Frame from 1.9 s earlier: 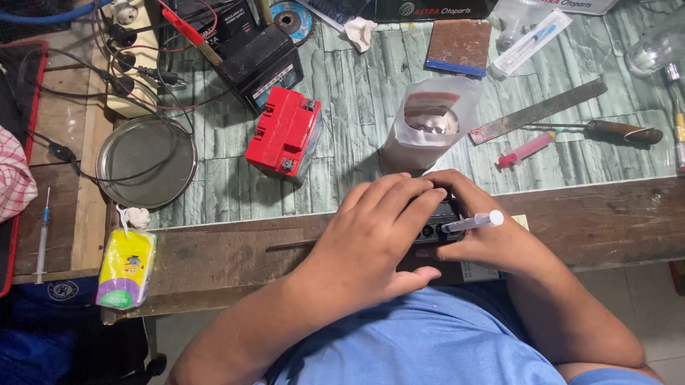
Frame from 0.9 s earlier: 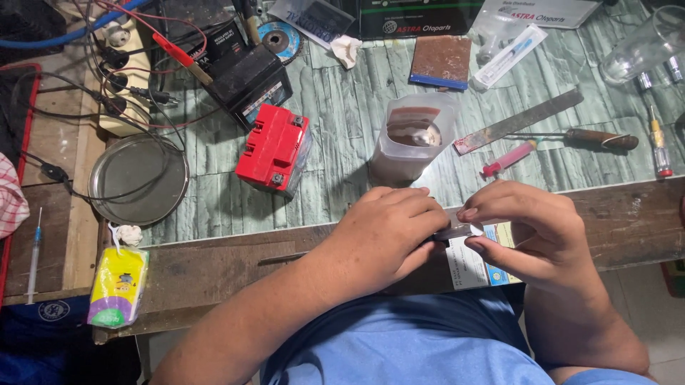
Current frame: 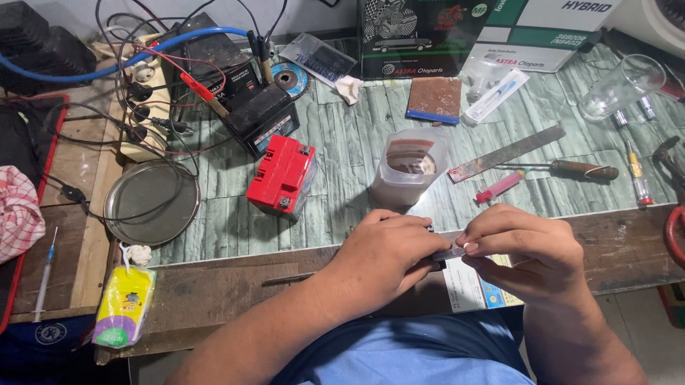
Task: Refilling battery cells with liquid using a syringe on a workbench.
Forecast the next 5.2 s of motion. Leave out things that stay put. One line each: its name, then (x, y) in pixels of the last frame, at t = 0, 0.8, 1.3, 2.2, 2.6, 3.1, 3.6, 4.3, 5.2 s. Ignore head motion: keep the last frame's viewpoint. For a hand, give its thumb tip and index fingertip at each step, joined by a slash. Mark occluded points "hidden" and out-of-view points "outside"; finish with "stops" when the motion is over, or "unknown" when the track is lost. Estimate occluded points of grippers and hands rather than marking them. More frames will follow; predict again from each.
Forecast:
clear syringe with white plunger: (452, 252) (453, 251) (454, 251) (460, 250) (463, 249) (468, 249) (473, 249) (466, 251) (465, 252)
black battery with six open cells: (432, 255) (432, 256) (432, 254) (432, 254) (433, 256) (433, 256) (432, 258) (429, 259) (421, 264)
left hand: (432, 268)/(448, 250) (432, 263)/(443, 253) (433, 262)/(445, 252) (433, 264)/(443, 252) (430, 265)/(443, 251) (433, 263)/(445, 251) (434, 264)/(445, 252) (429, 272)/(447, 247) (433, 284)/(447, 235)
right hand: (463, 261)/(469, 251) (467, 261)/(482, 238) (472, 265)/(502, 229) (484, 255)/(530, 230) (491, 251)/(546, 227) (503, 248)/(568, 225) (512, 250)/(571, 226) (517, 252)/(536, 224) (474, 242)/(471, 209)

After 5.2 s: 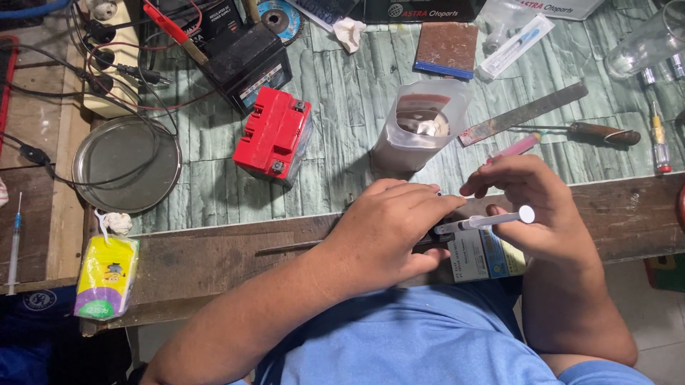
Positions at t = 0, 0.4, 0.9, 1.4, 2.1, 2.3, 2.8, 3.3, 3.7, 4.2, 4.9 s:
clear syringe with white plunger: (477, 222) (479, 221) (480, 222) (491, 218) (485, 220) (485, 222) (511, 212) (527, 192) (603, 73) (504, 50) (518, 69)
black battery with six open cells: (430, 235) (435, 231) (438, 229) (440, 228) (424, 226) (415, 222) (409, 220) stops
left hand: (442, 256)/(460, 204) (437, 248)/(460, 205) (442, 236)/(458, 217) (440, 234)/(457, 211) (434, 260)/(444, 190) (419, 268)/(423, 178) (401, 260)/(397, 186) (399, 258)/(395, 185) (401, 258)/(397, 188) (403, 259)/(396, 191) (400, 265)/(395, 180)
right hand: (488, 211)/(487, 175) (524, 240)/(550, 193) (517, 221)/(535, 218) (543, 208)/(562, 191) (485, 242)/(516, 178) (481, 243)/(509, 178) (495, 221)/(550, 182) (510, 211)/(627, 145) (608, 74)/(599, 60) (498, 50)/(571, 1) (535, 49)/(568, 28)

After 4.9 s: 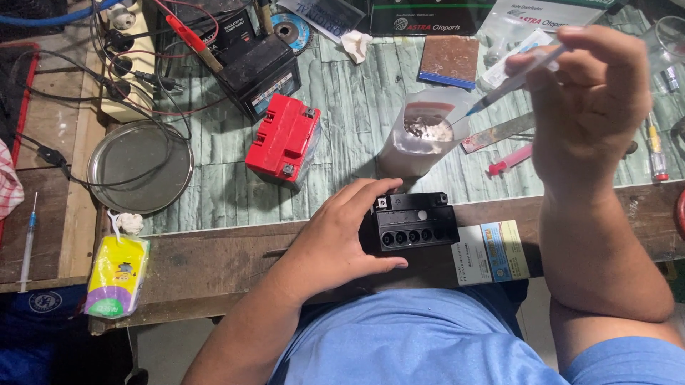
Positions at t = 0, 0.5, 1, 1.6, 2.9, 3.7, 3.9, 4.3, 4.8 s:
clear syringe with white plunger: (518, 79) (594, 173) (496, 202) (463, 202) (464, 201) (494, 207) (497, 209) (508, 207) (603, 206)
blue T-handle wrench: (276, 253) (276, 253) (276, 253) (340, 247) (313, 240) (338, 198) (342, 197) (331, 203) (246, 224)
left hand: (406, 266)/(400, 183) (359, 259)/(366, 184) (346, 268)/(346, 214) (339, 255)/(345, 238) (311, 247)/(311, 241) (327, 211)/(325, 204) (326, 207)/(326, 198) (307, 216)/(312, 212) (228, 229)/(247, 204)
right hand: (533, 61)/(564, 42) (619, 211)/(575, 188) (456, 259)/(458, 209) (411, 253)/(430, 205) (411, 253)/(432, 202) (446, 246)/(457, 220) (449, 240)/(459, 219) (464, 233)/(470, 221) (591, 224)/(574, 219)

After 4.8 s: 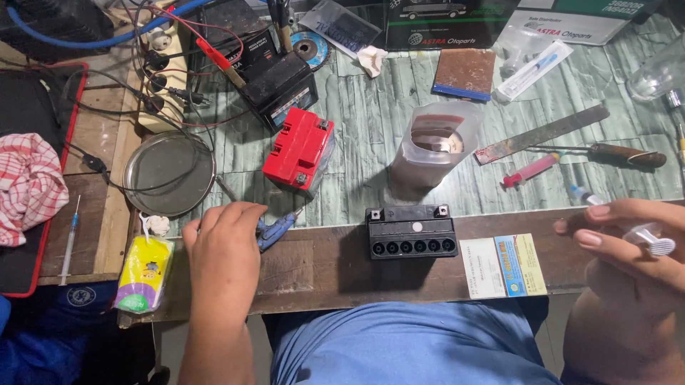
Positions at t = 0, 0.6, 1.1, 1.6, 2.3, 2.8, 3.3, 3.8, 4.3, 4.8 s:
clear syringe with white plunger: (619, 219) (514, 232) (474, 231) (481, 233) (451, 240) (448, 238) (449, 240) (450, 242) (462, 237) (457, 237)
black battery with six open cells: (412, 233) (423, 233) (427, 233) (428, 237) (425, 231) (424, 230) (418, 237) (434, 215) (433, 220) (424, 234)
left hand: (247, 232)/(265, 209) (412, 286)/(425, 203) (432, 263)/(457, 201) (419, 210)/(461, 200) (434, 233)/(455, 221) (452, 253)/(458, 239) (446, 251)/(436, 247) (449, 252)/(447, 241) (450, 249)/(463, 236) (454, 254)/(450, 239)
right hand: (606, 238)/(588, 232) (512, 245)/(513, 245) (473, 245)/(467, 243) (478, 244)/(477, 250) (457, 247)/(466, 251) (475, 247)/(468, 237) (458, 248)/(442, 251) (500, 252)/(452, 252) (510, 243)/(467, 238) (491, 249)/(458, 233)

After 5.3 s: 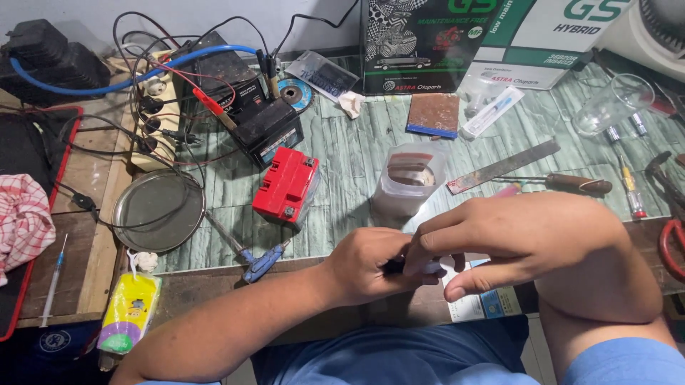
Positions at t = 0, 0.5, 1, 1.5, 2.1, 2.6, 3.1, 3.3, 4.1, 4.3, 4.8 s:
clear syringe with white plunger: (439, 269) (434, 268) (569, 172) (510, 123) (462, 146) (459, 142) (480, 139) (488, 173) (451, 243) (458, 245) (434, 243)
black battery with six open cells: (396, 262) (396, 263) (405, 258) (414, 266) (414, 265) (407, 260) (404, 258) (401, 256) (405, 255) (404, 254) (400, 254)
left hand: (434, 280)/(419, 267) (431, 286)/(424, 223) (414, 258)/(390, 237) (416, 296)/(420, 240) (406, 295)/(420, 242) (400, 289)/(412, 238) (385, 293)/(415, 234) (385, 287)/(415, 228) (392, 256)/(428, 235) (395, 252)/(427, 236) (396, 244)/(429, 239)
right hand: (452, 297)/(412, 283) (452, 265)/(425, 276) (676, 140)/(572, 128) (593, 71)/(521, 79) (496, 118)/(481, 93) (489, 113)/(487, 109) (518, 159)/(521, 124) (535, 185)/(536, 158) (478, 254)/(471, 237) (479, 254)/(472, 234) (447, 246)/(448, 225)

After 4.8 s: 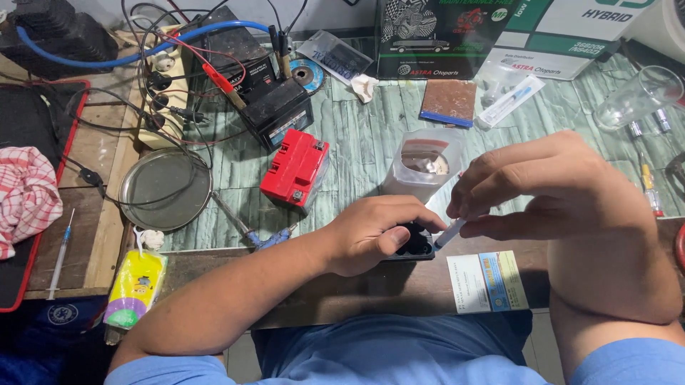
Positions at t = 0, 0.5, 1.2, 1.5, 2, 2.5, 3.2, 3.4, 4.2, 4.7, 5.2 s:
clear syringe with white plunger: (449, 232) (451, 225) (444, 229) (438, 232) (419, 237) (417, 238) (414, 241) (419, 236) (421, 233) (427, 229) (432, 228)
black battery with six open cells: (410, 243) (403, 239) (405, 241) (405, 242) (403, 242) (404, 243) (397, 237) stops
left hand: (408, 232)/(440, 228) (389, 218)/(436, 225) (405, 217)/(418, 222) (407, 217)/(416, 225) (400, 210)/(405, 223) (401, 218)/(407, 223) (423, 248)/(415, 235) (430, 254)/(421, 235) (429, 254)/(416, 236) (428, 254)/(414, 235) (431, 256)/(404, 233)
right hand: (462, 236)/(465, 214) (471, 221)/(475, 207) (463, 231)/(461, 220) (453, 239)/(456, 229) (437, 242)/(430, 231) (434, 241)/(424, 233) (428, 238)/(420, 236) (431, 239)/(422, 236) (441, 232)/(431, 230) (441, 231)/(445, 219) (442, 245)/(413, 192)

